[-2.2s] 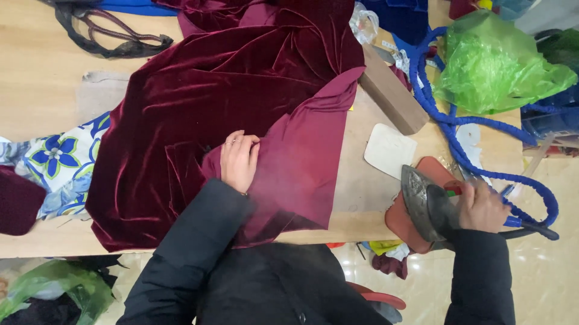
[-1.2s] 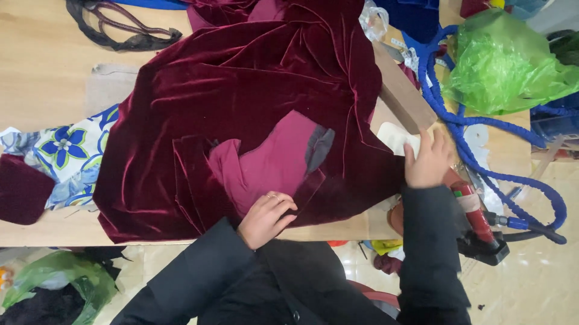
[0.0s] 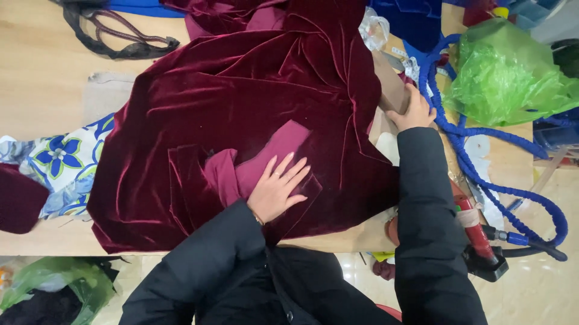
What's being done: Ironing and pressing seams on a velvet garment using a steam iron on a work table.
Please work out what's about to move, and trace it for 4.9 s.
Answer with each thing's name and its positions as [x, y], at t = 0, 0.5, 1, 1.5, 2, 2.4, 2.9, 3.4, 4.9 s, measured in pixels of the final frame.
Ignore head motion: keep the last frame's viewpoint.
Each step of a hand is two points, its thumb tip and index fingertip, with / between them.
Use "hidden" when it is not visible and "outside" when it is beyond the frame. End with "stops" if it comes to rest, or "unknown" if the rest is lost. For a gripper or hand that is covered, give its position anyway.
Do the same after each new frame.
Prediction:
wooden pressing block: [393, 88] [407, 102] [354, 142] [312, 136] [376, 108] [390, 93] [391, 104] stops
small burgundy velvet panel: [240, 181] [240, 181] [240, 181] [240, 181] [240, 181] [246, 170] [242, 178] [238, 199] [272, 173]
left hand: [309, 197]/[311, 167] [316, 177]/[317, 145] [306, 161]/[307, 139] [294, 157]/[294, 139] [313, 213]/[313, 188] [306, 211]/[302, 200] [290, 203]/[290, 198] [248, 188]/[256, 175] [292, 139]/[284, 136]
right hand: [385, 114]/[407, 85] [398, 126]/[430, 117] [338, 160]/[374, 135] [300, 154]/[319, 128] [358, 118]/[388, 93] [375, 107]/[402, 89] [318, 171]/[302, 159] [301, 193]/[301, 185] [326, 172]/[328, 169]

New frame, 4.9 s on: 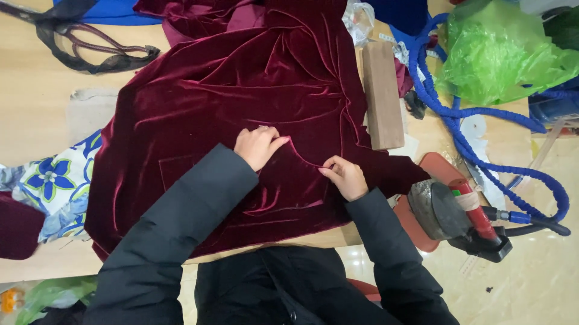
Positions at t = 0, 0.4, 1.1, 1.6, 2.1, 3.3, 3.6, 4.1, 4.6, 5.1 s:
small burgundy velvet panel: [267, 181] [266, 178] [258, 172] [254, 177] [254, 177] [254, 177] [254, 177] [248, 177] stops
left hand: [286, 141]/[277, 139] [281, 146]/[273, 133] [231, 134]/[224, 131] [294, 171]/[297, 143] [297, 185]/[306, 151] [312, 237]/[322, 204] [314, 204]/[316, 173] [314, 197]/[314, 162] [313, 198]/[317, 165] [318, 208]/[322, 174]
right hand: [322, 171]/[324, 168] [330, 166]/[334, 163] [320, 190]/[324, 192] [317, 189]/[322, 166] [322, 194]/[329, 166] [318, 196]/[324, 170] [326, 187]/[329, 166] [326, 168]/[329, 168] [328, 166]/[331, 165] [339, 175]/[329, 166]

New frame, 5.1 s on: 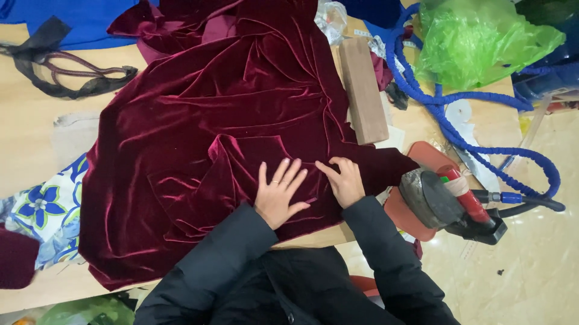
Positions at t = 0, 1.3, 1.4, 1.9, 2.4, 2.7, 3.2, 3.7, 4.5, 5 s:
wooden pressing block: [364, 90] [364, 90] [364, 90] [373, 78] [375, 83] stops
small burgundy velvet panel: [235, 182] [235, 182] [235, 182] [235, 182] [233, 183] [235, 183] [234, 184] [234, 184] [241, 192] [244, 193]
left hand: [310, 207]/[309, 172] [320, 210]/[319, 181] [319, 210]/[319, 181] [320, 211]/[319, 181] [313, 205]/[302, 167] [313, 205]/[302, 166] [312, 205]/[301, 166] [313, 215]/[306, 175] [312, 214]/[311, 195] [322, 195]/[314, 165]
right hand: [328, 171]/[317, 163] [339, 150]/[341, 140] [347, 134]/[361, 122] [385, 119]/[401, 95] [317, 167]/[318, 164] [324, 162]/[326, 161] [317, 163]/[322, 166] [318, 164]/[325, 160] [316, 163]/[326, 150] [321, 162]/[328, 149]

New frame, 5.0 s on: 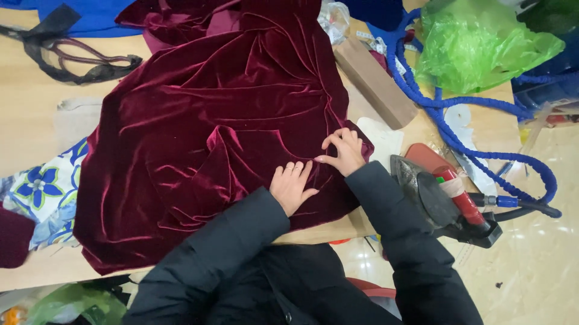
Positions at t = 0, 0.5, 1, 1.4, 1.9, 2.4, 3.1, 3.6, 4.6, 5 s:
steam iron with red handle: [436, 197] [436, 197] [436, 197] [436, 197] [436, 197] [436, 197] [436, 197] [436, 197] [418, 190] [329, 171]
small burgundy velvet panel: [235, 174] [189, 180] stops
left hand: [318, 193]/[311, 163] [321, 194]/[312, 165] [321, 191]/[315, 165] [303, 187]/[298, 185] [301, 204]/[293, 201] [311, 189]/[310, 163] [259, 143]/[252, 140] [282, 162]/[279, 148] [303, 189]/[301, 164] [296, 182]/[288, 165]
right hand: [318, 160]/[326, 147] [348, 175]/[360, 171] [368, 147]/[366, 148] [308, 153]/[298, 149] [316, 170]/[305, 162] [316, 175]/[305, 163] [306, 193]/[305, 161] [305, 195]/[305, 161] [426, 182]/[436, 168] [331, 172]/[343, 158]

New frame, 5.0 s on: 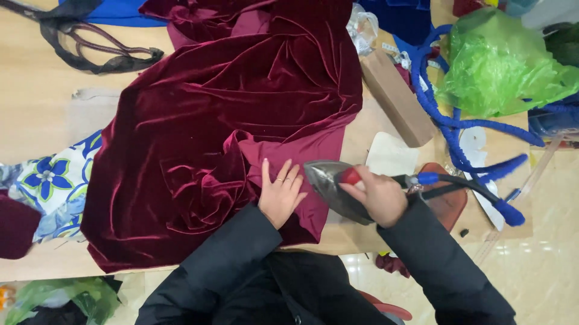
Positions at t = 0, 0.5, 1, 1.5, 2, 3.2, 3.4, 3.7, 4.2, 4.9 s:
steam iron with red handle: [348, 190] [322, 174] [330, 181] [311, 171] [308, 170] [323, 184] [343, 194] [383, 212] [442, 218] [458, 247]
left hand: [308, 192]/[301, 174] [282, 172]/[277, 166] [282, 171]/[278, 163] [262, 162]/[253, 157] [245, 158]/[231, 153] [256, 165]/[245, 146] [257, 164]/[247, 140] [257, 162]/[248, 138] [241, 153]/[247, 150] [318, 209]/[318, 198]
right hand: [345, 187]/[358, 173] [318, 175]/[333, 156] [327, 179]/[344, 167] [309, 164]/[327, 153] [305, 164]/[325, 150] [321, 175]/[340, 163] [339, 184]/[359, 172] [383, 193]/[400, 186] [460, 191]/[454, 192] [344, 197]/[343, 192]

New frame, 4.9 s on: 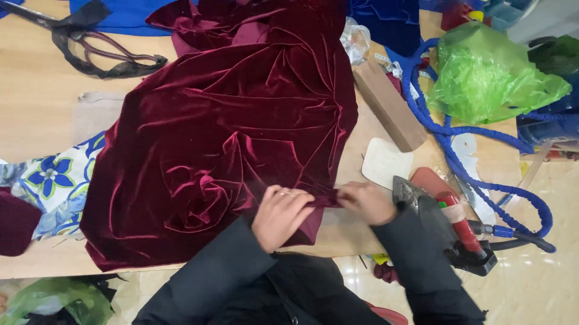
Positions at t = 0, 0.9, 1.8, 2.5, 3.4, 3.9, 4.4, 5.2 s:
wooden pressing block: [389, 106] [368, 102] [312, 170] [360, 99] [378, 107] stops
small burgundy velvet panel: [231, 183] [231, 183] [231, 183] [231, 183] [259, 179] [261, 184] [265, 188] [220, 203]
left hand: [314, 209]/[313, 199] [283, 217]/[283, 201] [283, 216]/[281, 199] [281, 215]/[280, 198] [266, 168]/[265, 152] [275, 153]/[273, 142] [265, 160]/[268, 154] [162, 196]/[178, 191]
right hand: [339, 200]/[338, 195] [363, 130]/[386, 99] [309, 188]/[313, 156] [353, 121]/[376, 92] [355, 202]/[361, 200] [340, 193]/[340, 184] [311, 180]/[310, 177] [266, 158]/[258, 167]

